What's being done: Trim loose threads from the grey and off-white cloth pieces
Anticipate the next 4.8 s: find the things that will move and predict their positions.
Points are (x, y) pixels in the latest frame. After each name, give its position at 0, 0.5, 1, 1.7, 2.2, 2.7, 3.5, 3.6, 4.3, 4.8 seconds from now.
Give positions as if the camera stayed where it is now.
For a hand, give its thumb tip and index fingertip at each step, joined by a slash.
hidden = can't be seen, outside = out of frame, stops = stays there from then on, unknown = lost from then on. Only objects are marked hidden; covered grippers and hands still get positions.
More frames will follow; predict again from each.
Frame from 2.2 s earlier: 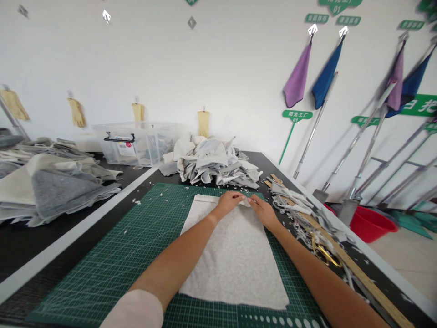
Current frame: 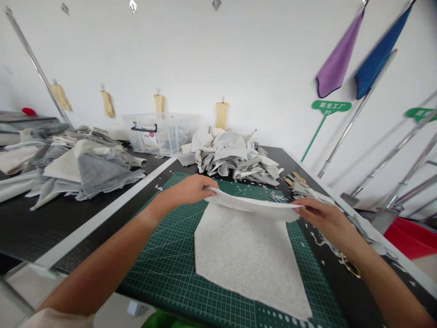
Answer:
off-white cloth piece: (249, 248) (249, 254) (250, 255) (267, 232) (238, 179) (225, 146) (246, 156) (247, 158) (258, 163) (255, 157)
left hand: (215, 193)/(218, 196) (198, 232)/(206, 239) (212, 185)/(219, 189) (284, 129)/(280, 138) (240, 64)/(245, 73) outside (174, 85)/(168, 96) (177, 92)/(175, 100) (180, 106)/(180, 113) (163, 71)/(169, 85)
right hand: (296, 210)/(291, 205) (303, 272)/(295, 267) unknown

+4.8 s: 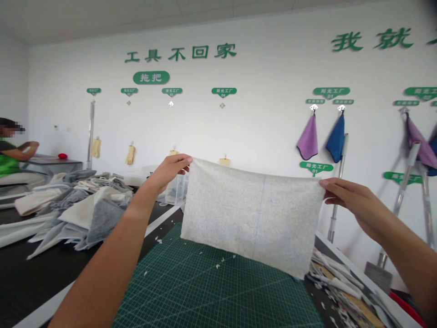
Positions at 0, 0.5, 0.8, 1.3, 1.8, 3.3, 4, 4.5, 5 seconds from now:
off-white cloth piece: (249, 215) (251, 237) (245, 289) (242, 296) (239, 308) (233, 307) (198, 298) (197, 296) (202, 287)
left hand: (194, 160)/(194, 164) (185, 169)/(183, 175) (191, 204)/(191, 207) (190, 241)/(188, 244) (177, 274)/(175, 277) (193, 282)/(194, 288) (183, 259)/(174, 277) (188, 262)/(171, 281) (197, 262)/(197, 261)
right hand: (322, 182)/(320, 187) (339, 199)/(332, 202) (309, 233)/(308, 241) (302, 273)/(306, 290) outside (275, 290)/(278, 291) (199, 261)/(201, 260) (218, 267)/(221, 282) (222, 279)/(228, 293)

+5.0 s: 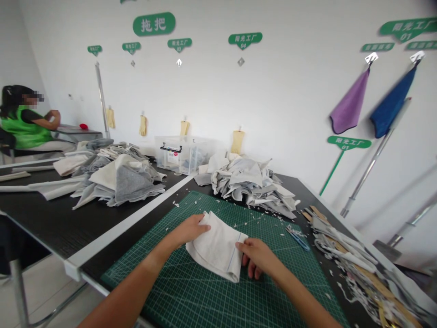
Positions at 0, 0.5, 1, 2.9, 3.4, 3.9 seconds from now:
off-white cloth piece: (217, 246) (219, 239) (222, 232) (146, 159) (119, 166) (117, 171)
left hand: (213, 226)/(213, 225) (218, 217)/(221, 215) (215, 209)/(217, 203) (145, 161)/(147, 159) (131, 169)/(136, 173) (126, 174)/(124, 183)
right hand: (236, 242)/(241, 253) (235, 235)/(231, 240) (236, 237)/(233, 231) (236, 238)/(233, 242) stops

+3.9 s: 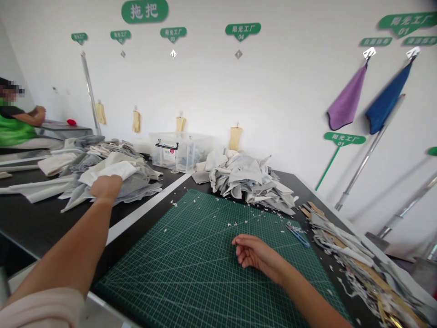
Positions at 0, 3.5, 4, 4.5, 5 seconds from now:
grey cloth piece: hidden (341, 148) (336, 233) (237, 255) (238, 268)
left hand: (119, 174)/(117, 184) (233, 14)/(276, 81) (254, 104)/(254, 122) (237, 205)/(234, 208) (238, 218)/(242, 217)

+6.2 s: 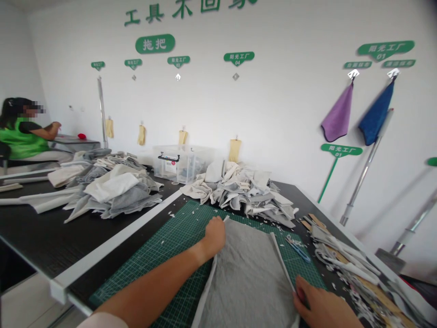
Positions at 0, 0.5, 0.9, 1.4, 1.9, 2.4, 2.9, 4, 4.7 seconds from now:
grey cloth piece: (249, 281) (248, 281) (248, 279) (247, 283) (239, 289) (238, 295) (243, 290) (236, 304) (236, 309)
blue thread snips: (299, 250) (299, 250) (293, 246) (295, 243) (248, 218) (246, 226) (247, 225) hidden hidden
left hand: (218, 225)/(220, 223) (227, 223)/(229, 223) (232, 220)/(232, 220) (231, 217)/(232, 217) (236, 220)/(238, 221) (238, 224)/(239, 225) (238, 222)/(239, 224) stops
right hand: (295, 294)/(302, 304) (296, 285)/(304, 301) (295, 249)/(297, 251) (298, 255)/(302, 257) (251, 224)/(250, 223) (243, 225)/(243, 227) (243, 225)/(246, 231) (249, 221)/(244, 224) (246, 222)/(245, 230)

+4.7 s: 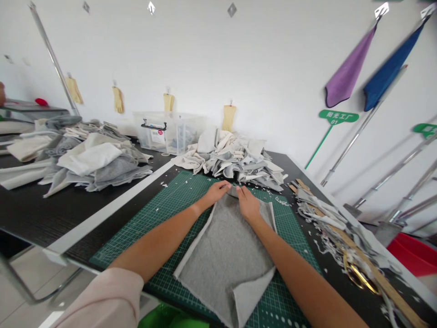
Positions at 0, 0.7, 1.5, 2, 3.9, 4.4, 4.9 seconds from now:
grey cloth piece: (229, 255) (228, 256) (228, 256) (230, 256) (231, 263) (230, 269) (232, 266)
left hand: (231, 186)/(232, 189) (232, 187)/(233, 191) (232, 189)/(233, 191) (225, 185)/(226, 187) (257, 198)/(258, 191) (262, 199)/(263, 200) (263, 200)/(263, 200)
right hand: (239, 188)/(238, 195) (237, 190)/(237, 197) (236, 190)/(237, 198) (245, 185)/(241, 196) (264, 203)/(269, 211) unknown

